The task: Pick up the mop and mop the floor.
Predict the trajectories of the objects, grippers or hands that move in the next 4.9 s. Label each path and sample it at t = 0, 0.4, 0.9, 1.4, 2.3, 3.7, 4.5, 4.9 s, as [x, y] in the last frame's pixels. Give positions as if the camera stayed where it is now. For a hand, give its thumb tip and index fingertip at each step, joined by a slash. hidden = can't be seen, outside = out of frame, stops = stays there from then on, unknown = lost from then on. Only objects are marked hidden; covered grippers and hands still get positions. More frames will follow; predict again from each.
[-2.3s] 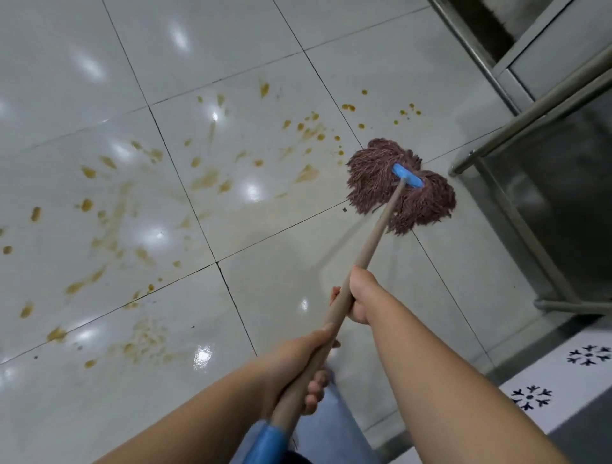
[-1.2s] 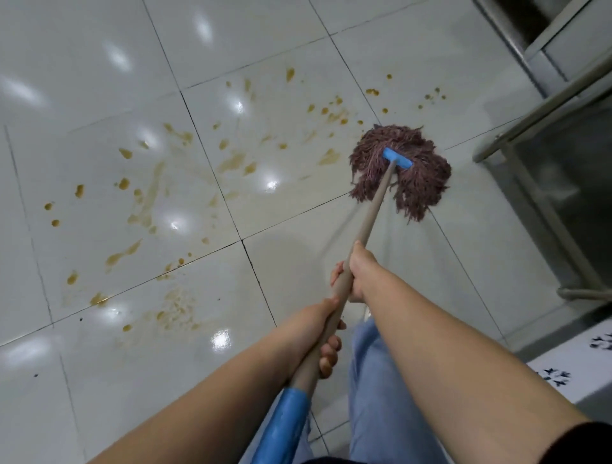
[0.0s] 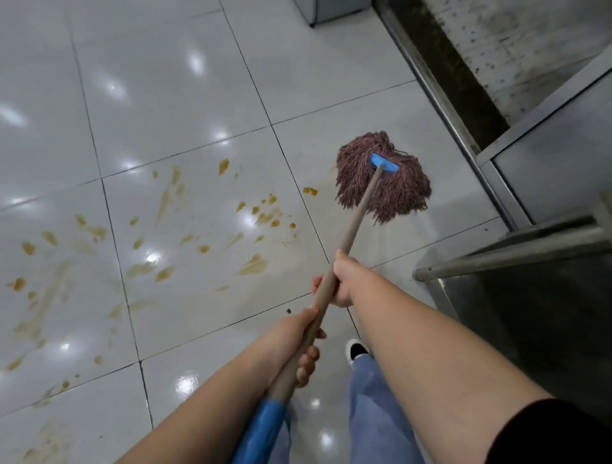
string mop with blue grip: [351, 233] [379, 244] [319, 408] [304, 418] [310, 351] [230, 222] outside [244, 422]
left hand: [317, 309]/[324, 336] [367, 347]/[371, 380] outside outside outside [240, 254]/[262, 265] outside outside
right hand: [334, 249]/[320, 273] [354, 268]/[357, 275] [304, 457]/[293, 463] [293, 429]/[294, 433] [295, 365]/[300, 370] [220, 208]/[225, 222] outside [257, 419]/[265, 444]

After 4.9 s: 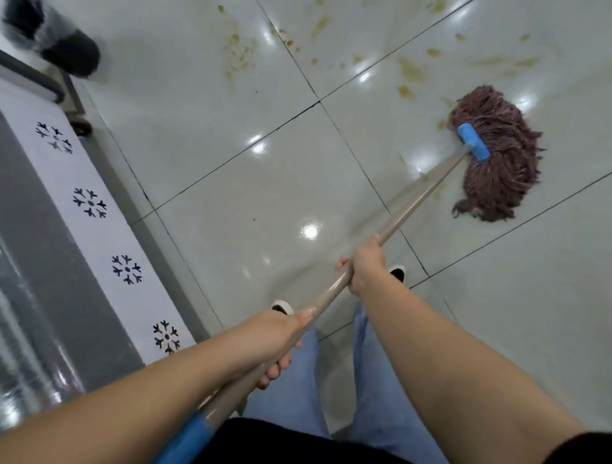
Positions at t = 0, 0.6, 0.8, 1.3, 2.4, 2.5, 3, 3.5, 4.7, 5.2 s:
string mop with blue grip: [392, 226] outside outside [482, 191] hidden hidden hidden hidden outside hidden
left hand: [314, 310]/[296, 348] outside outside/[591, 200] [422, 252]/[404, 293] unknown
right hand: [369, 233]/[350, 246] [609, 98]/[583, 107] [600, 121]/[566, 135] [444, 188]/[416, 213] unknown

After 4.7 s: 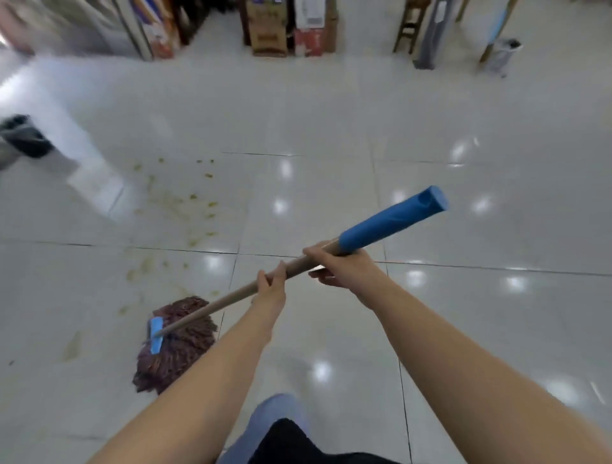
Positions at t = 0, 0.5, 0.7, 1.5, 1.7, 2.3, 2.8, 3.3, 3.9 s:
string mop with blue grip: [251, 289] [226, 227] [232, 214] [302, 294] [307, 313] [247, 300] [241, 282] [273, 296] [390, 309]
left hand: [280, 262]/[266, 269] [237, 202]/[251, 202] [225, 209]/[233, 215] [311, 300]/[333, 295] [304, 320]/[333, 318] [299, 297]/[328, 283] [318, 277]/[345, 265] [342, 286]/[367, 277] [454, 299]/[471, 289]
right hand: [302, 250]/[309, 248] [283, 184]/[267, 171] [260, 177]/[249, 177] [289, 293]/[316, 305] [290, 319]/[319, 325] [249, 315]/[260, 317] [238, 299]/[254, 296] [265, 312]/[282, 312] [377, 319]/[401, 326]

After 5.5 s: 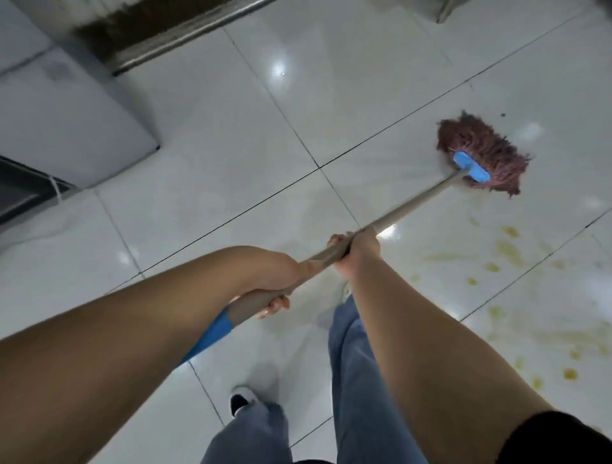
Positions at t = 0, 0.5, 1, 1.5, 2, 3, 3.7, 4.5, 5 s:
string mop with blue grip: [378, 226] [180, 394] [422, 309] outside [587, 305] outside outside outside outside
right hand: [356, 224]/[348, 232] [165, 380]/[124, 411] [400, 292]/[384, 306] [604, 242]/[587, 242] [540, 292]/[524, 308] outside [590, 284]/[597, 290] [437, 457]/outside outside

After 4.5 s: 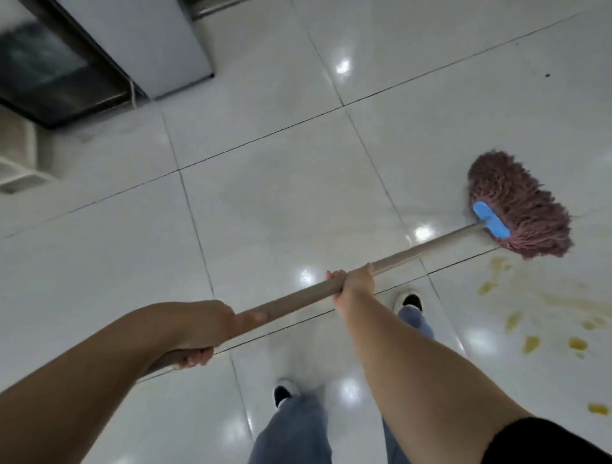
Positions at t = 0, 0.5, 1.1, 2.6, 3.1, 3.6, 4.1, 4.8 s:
string mop with blue grip: [381, 266] [241, 343] [604, 228] outside outside outside outside outside
left hand: [267, 315]/[214, 346] [53, 399]/outside [533, 260]/[491, 295] outside [561, 379]/[518, 412] outside outside outside
right hand: [362, 258]/[345, 266] [247, 315]/[229, 325] [554, 233]/[539, 236] [271, 415]/[243, 437] [568, 329]/[545, 332] outside [489, 458]/outside outside

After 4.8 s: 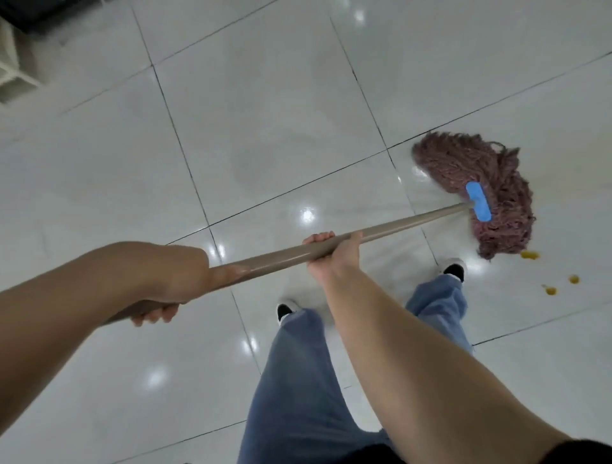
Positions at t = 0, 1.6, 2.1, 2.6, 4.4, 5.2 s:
string mop with blue grip: [371, 232] [428, 353] outside outside outside outside
left hand: [247, 271]/[183, 300] [323, 415]/outside unknown
right hand: [354, 224]/[330, 234] [405, 316]/[384, 328] unknown

